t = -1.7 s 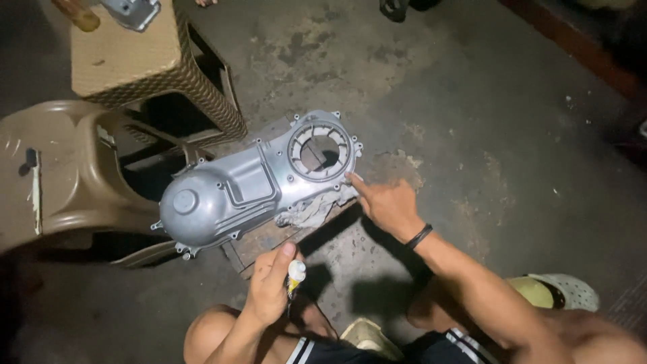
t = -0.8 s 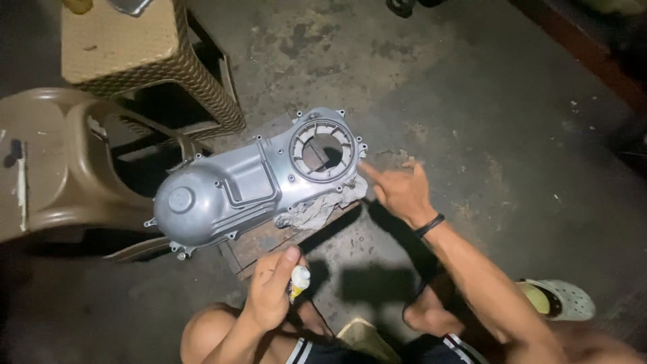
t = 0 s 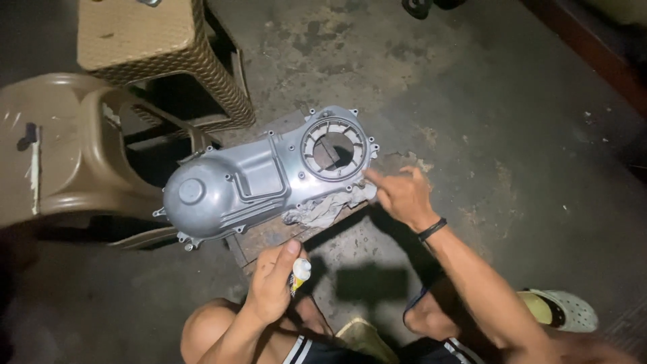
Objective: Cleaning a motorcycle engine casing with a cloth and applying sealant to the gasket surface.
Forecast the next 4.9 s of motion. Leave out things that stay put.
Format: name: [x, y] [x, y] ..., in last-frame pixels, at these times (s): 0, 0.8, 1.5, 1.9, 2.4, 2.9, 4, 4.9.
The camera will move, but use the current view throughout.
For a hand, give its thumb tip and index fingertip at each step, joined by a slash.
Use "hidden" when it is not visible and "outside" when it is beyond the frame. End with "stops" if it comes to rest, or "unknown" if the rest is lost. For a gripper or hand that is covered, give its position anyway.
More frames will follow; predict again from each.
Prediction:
right hand: [383, 186]/[366, 173] [382, 181]/[366, 168] [381, 178]/[364, 167] [385, 180]/[366, 165] [382, 193]/[364, 177] [383, 187]/[361, 176] [383, 184]/[353, 180] [380, 177]/[344, 179]

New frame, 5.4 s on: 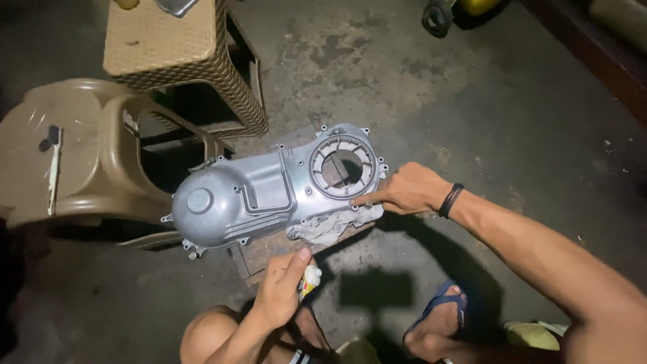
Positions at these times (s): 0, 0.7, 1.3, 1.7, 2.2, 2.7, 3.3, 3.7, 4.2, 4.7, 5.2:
small yellow and white sealant tube: [310, 279] [312, 282] [308, 279] [311, 281] [313, 286] [323, 286] [325, 289] [325, 288] [324, 290] [319, 289] [316, 290]
left hand: [304, 254]/[315, 279] [306, 255]/[315, 283] [302, 253]/[312, 279] [305, 255]/[314, 283] [307, 257]/[307, 289] [318, 257]/[317, 288] [321, 261]/[316, 292] [319, 262]/[319, 291] [320, 262]/[314, 292] [316, 261]/[318, 290] [311, 261]/[320, 288]
right hand: [387, 201]/[357, 199] [404, 197]/[369, 194] [400, 198]/[369, 193] [400, 203]/[369, 199] [409, 197]/[377, 191] [397, 200]/[365, 197] [396, 203]/[363, 201] [405, 208]/[368, 204] [399, 211]/[364, 204] [398, 205]/[372, 199] [395, 215]/[383, 190]

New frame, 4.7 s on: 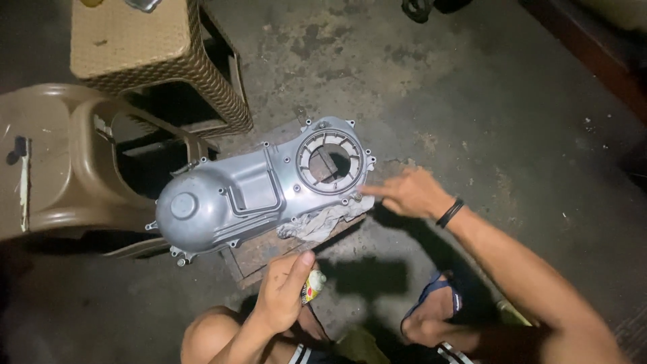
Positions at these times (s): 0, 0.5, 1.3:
right hand: [387, 193]/[360, 188] [384, 203]/[371, 178] [379, 200]/[371, 167]

